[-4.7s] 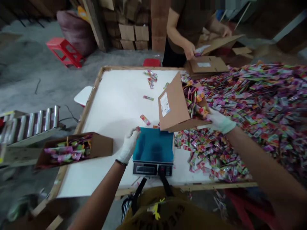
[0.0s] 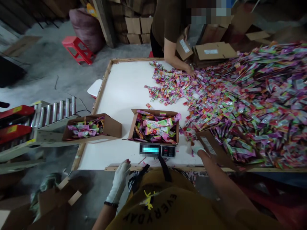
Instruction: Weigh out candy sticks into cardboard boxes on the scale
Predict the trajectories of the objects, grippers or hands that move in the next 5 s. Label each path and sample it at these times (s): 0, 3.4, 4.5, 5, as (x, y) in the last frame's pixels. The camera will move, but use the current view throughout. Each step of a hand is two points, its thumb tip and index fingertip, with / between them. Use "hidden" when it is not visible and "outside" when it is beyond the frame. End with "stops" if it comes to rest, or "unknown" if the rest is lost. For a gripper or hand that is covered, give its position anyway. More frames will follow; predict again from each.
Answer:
open cardboard box of candy sticks: (218, 147) (169, 126) (150, 118) (150, 118)

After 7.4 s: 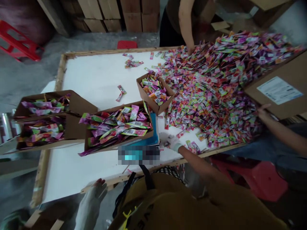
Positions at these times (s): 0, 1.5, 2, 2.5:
left hand: (98, 181)/(100, 181) (99, 188)/(102, 187) (100, 182)/(103, 181) (96, 182)/(100, 179)

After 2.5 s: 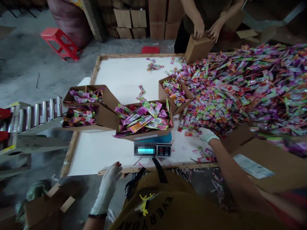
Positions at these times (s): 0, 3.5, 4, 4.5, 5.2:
open cardboard box of candy sticks: (176, 95) (179, 104) (155, 111) (149, 121) (149, 121)
right hand: (201, 135)/(199, 133) (186, 111)/(187, 114) (183, 117)/(181, 114) (180, 113)/(183, 105) (155, 125)/(148, 114)

